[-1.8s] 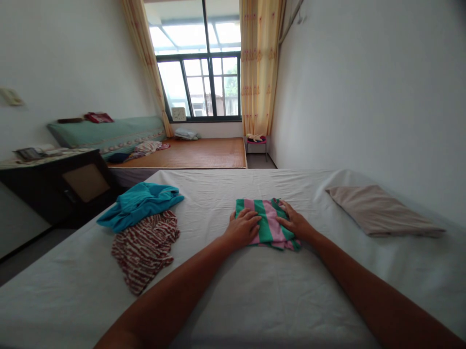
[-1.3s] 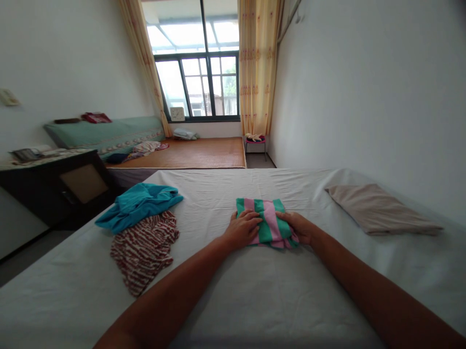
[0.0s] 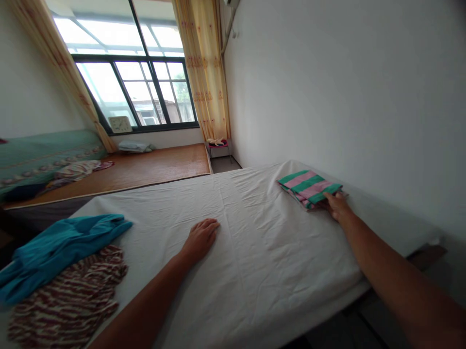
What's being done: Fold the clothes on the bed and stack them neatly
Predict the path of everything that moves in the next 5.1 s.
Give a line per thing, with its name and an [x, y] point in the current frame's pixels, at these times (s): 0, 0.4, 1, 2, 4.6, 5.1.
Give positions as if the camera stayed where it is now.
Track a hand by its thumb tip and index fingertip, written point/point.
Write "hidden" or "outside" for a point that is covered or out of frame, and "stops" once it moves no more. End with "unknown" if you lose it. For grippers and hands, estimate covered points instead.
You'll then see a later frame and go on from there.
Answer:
green and pink striped garment: [293, 195] [309, 189] stops
turquoise polo shirt: [62, 250] [62, 250] [62, 250] [57, 254] [232, 204] [232, 211]
left hand: [216, 231]/[222, 225] [215, 235]/[221, 227] [150, 221]/[154, 214] [106, 229]/[107, 227] [132, 205]/[135, 194] [184, 229]/[186, 215]

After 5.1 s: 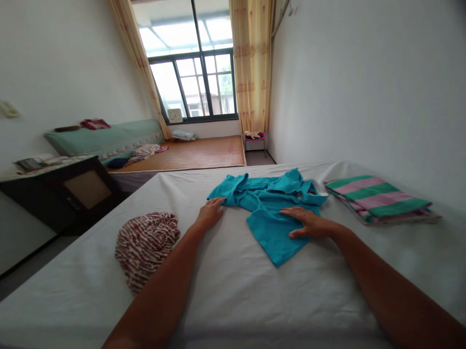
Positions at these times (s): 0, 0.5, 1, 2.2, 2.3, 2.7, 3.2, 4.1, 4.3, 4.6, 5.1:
turquoise polo shirt: [271, 204] [272, 204] [271, 205] [263, 215] [261, 215] [260, 215] [257, 216] [262, 207] [269, 208] [259, 208] [260, 202]
left hand: [224, 210]/[226, 199] [217, 200]/[220, 199] [182, 186]/[183, 184] [234, 217]/[233, 221] [227, 217]/[225, 217] [212, 204]/[214, 202] [210, 203]/[216, 202] [224, 211]/[227, 206] [210, 206]/[210, 200] [205, 203]/[206, 202] [180, 189]/[185, 186]
right hand: [292, 237]/[280, 214] [300, 204]/[301, 188] [329, 182]/[327, 179] [286, 214]/[281, 210] [286, 214]/[281, 211] [285, 215]/[282, 211] [280, 202]/[270, 191] [278, 157]/[279, 155] [274, 160]/[279, 152] [263, 197]/[259, 191] [279, 226]/[268, 217]

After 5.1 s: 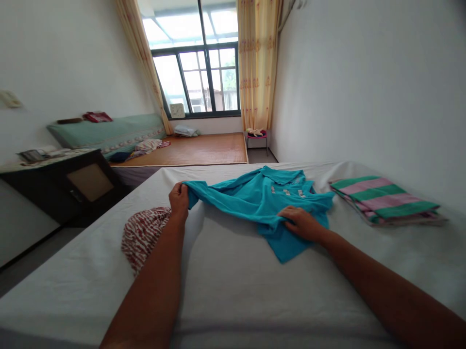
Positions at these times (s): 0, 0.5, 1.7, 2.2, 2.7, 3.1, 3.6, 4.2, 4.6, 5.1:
turquoise polo shirt: [266, 200] [264, 196] [264, 195] [262, 195] [263, 196] [259, 197] [261, 199] [255, 141] [255, 216] [258, 200]
left hand: [185, 185]/[190, 182] [207, 200]/[205, 201] [217, 210]/[214, 211] [199, 189]/[201, 194] [204, 197]/[205, 195] [196, 197]/[200, 196] [204, 201]/[207, 205] [161, 123]/[163, 123] [158, 236]/[163, 235] [188, 191]/[185, 192]
right hand: [284, 224]/[273, 216] [298, 201]/[294, 195] [305, 202]/[300, 199] [308, 201]/[302, 191] [318, 192]/[312, 188] [321, 212]/[312, 204] [312, 199]/[304, 200] [346, 114]/[340, 112] [347, 216]/[347, 221] [325, 189]/[324, 197]

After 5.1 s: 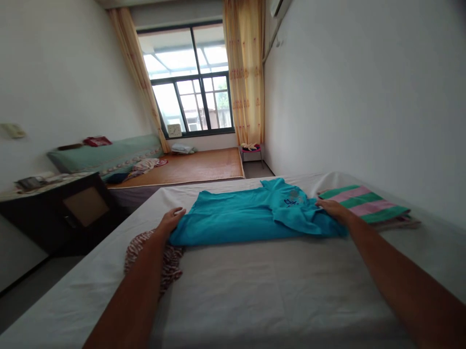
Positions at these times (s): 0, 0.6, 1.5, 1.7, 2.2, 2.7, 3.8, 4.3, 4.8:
red and white patterned garment: [151, 259] [151, 259] [151, 259] [151, 259] [151, 263] [137, 263] [132, 255] [132, 235] [135, 230]
left hand: [190, 210]/[187, 212] [192, 227]/[192, 223] [192, 229]/[192, 226] [191, 228]/[190, 226] [172, 232]/[173, 230] [146, 239]/[150, 237] [185, 233]/[185, 224] [132, 225]/[141, 222] [172, 218]/[174, 214]
right hand: [313, 201]/[314, 208] [322, 216]/[318, 212] [312, 216]/[302, 212] [320, 212]/[307, 203] [291, 229]/[283, 218] [292, 228]/[284, 218] [278, 213]/[275, 210] [281, 215]/[277, 211] [280, 212]/[276, 210]

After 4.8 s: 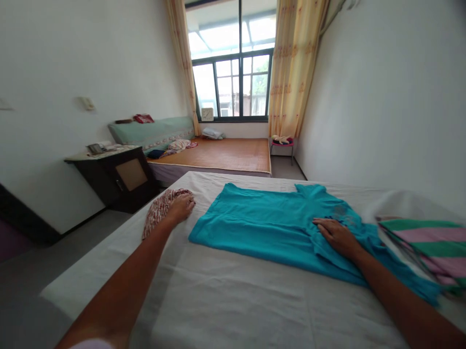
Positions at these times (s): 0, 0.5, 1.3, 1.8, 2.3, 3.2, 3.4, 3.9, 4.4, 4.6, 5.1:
turquoise polo shirt: [288, 228] [288, 228] [282, 231] [288, 231] [291, 236] [283, 234] [287, 235] [292, 237] [292, 237] [295, 239] [297, 237]
left hand: [198, 205]/[200, 202] [233, 220]/[232, 211] [228, 193]/[226, 190] [236, 182]/[235, 181] [218, 214]/[225, 211] [207, 215]/[214, 212] [216, 212]/[225, 209] [232, 219]/[235, 213] [217, 218]/[224, 214] [205, 217]/[211, 216] [224, 219]/[225, 212]
right hand: [321, 228]/[314, 223] [320, 227]/[315, 218] [324, 193]/[330, 191] [324, 182]/[323, 185] [379, 253]/[364, 246] [393, 260]/[376, 257] [386, 241]/[373, 237] [354, 206]/[358, 211] [339, 224]/[335, 218] [326, 243]/[322, 231] [326, 241]/[323, 230]

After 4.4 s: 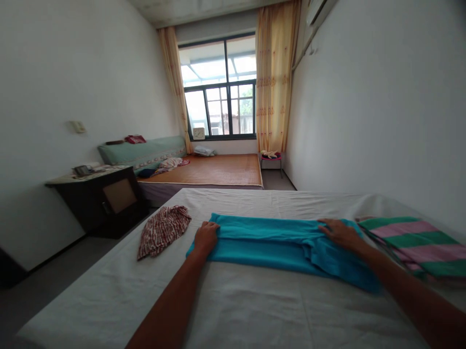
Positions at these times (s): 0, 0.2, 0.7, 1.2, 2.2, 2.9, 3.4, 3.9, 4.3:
turquoise polo shirt: [285, 245] [288, 246] [290, 245] [290, 245] [292, 245] [293, 245] [297, 246] [305, 246] [311, 246]
left hand: [213, 232]/[220, 228] [202, 231]/[208, 231] [220, 232]/[220, 226] [214, 230]/[211, 224] [219, 216]/[220, 212] [217, 230]/[217, 224] [215, 232]/[207, 233] unknown
right hand: [324, 228]/[321, 223] [315, 247]/[311, 236] [315, 245]/[312, 235] [319, 244]/[316, 235] [329, 244]/[326, 236] [331, 242]/[326, 235] [344, 238]/[334, 233] [349, 236]/[339, 231] [344, 237]/[335, 233]

